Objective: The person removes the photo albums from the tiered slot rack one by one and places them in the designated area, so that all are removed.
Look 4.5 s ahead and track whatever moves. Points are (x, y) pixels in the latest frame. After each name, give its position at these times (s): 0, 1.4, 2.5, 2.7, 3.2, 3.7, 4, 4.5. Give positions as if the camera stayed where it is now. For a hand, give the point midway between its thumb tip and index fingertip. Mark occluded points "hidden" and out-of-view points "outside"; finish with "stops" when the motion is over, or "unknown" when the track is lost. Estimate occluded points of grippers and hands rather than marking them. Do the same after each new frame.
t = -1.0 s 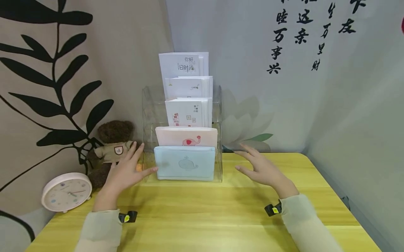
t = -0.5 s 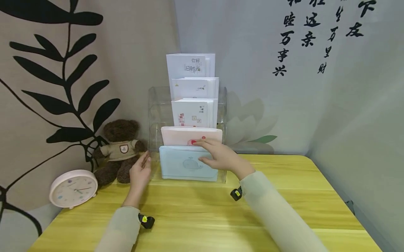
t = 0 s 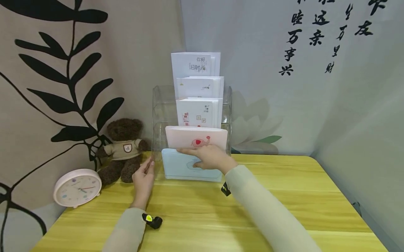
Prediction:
light blue whale photo album: (191, 165) (189, 160) (211, 144) (213, 142) (244, 129) (263, 144) (260, 162) (258, 168)
right hand: (181, 159) (190, 157) (219, 145) (222, 143) (253, 130) (274, 137) (270, 153) (266, 159)

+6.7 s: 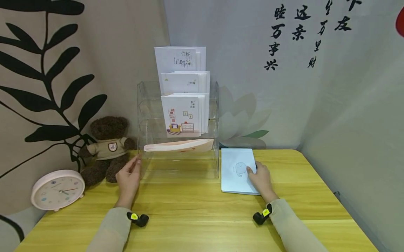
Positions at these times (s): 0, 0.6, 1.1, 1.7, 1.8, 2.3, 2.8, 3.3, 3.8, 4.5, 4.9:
pink elephant photo album: (179, 146) (179, 146) (179, 146) (179, 146) (179, 146) (169, 149) (169, 151) (167, 156) (169, 158) stops
right hand: (248, 164) (248, 165) (241, 160) (208, 148) (196, 146) (167, 151) (170, 150) (171, 155) (170, 163) (172, 163) (174, 161)

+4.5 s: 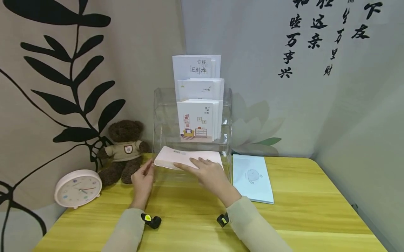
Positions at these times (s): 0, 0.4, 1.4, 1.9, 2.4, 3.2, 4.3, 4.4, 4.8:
pink elephant photo album: (188, 160) (188, 158) (204, 141) (215, 142) (244, 141) (288, 157) (295, 181) stops
right hand: (185, 167) (188, 165) (219, 147) (232, 147) (258, 147) (299, 153) (305, 174) (304, 174) (302, 176)

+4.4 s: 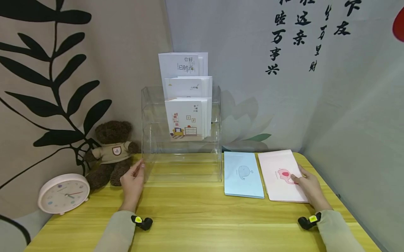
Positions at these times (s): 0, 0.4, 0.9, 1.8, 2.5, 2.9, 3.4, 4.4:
pink elephant photo album: (283, 176) (282, 176) (279, 175) (280, 174) (277, 177) (275, 178) (265, 183) (265, 183)
right hand: (293, 169) (291, 170) (286, 170) (284, 168) (283, 171) (280, 170) (276, 164) (221, 122)

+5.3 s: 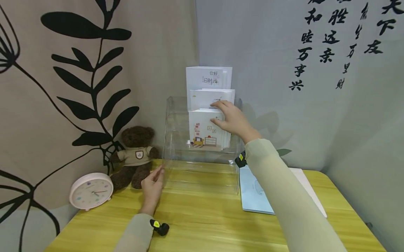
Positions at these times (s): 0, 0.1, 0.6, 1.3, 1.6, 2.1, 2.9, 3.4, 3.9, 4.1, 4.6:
white photo album with living room illustration: (209, 130) (209, 130) (209, 130) (208, 134) (207, 136) (205, 144) (209, 150) (209, 147) (209, 150) (207, 151) (189, 194)
right hand: (207, 113) (206, 113) (202, 119) (200, 129) (201, 133) (201, 145) (208, 161) (212, 154) (213, 153) (213, 155) (200, 175)

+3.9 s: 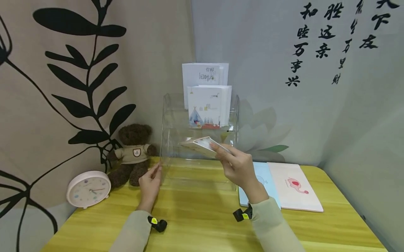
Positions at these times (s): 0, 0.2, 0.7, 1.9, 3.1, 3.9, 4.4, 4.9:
white photo album with living room illustration: (206, 147) (204, 148) (187, 190) (185, 215) stops
right hand: (209, 150) (210, 151) (197, 172) (196, 189) (195, 189) (195, 189) (195, 188) (190, 174)

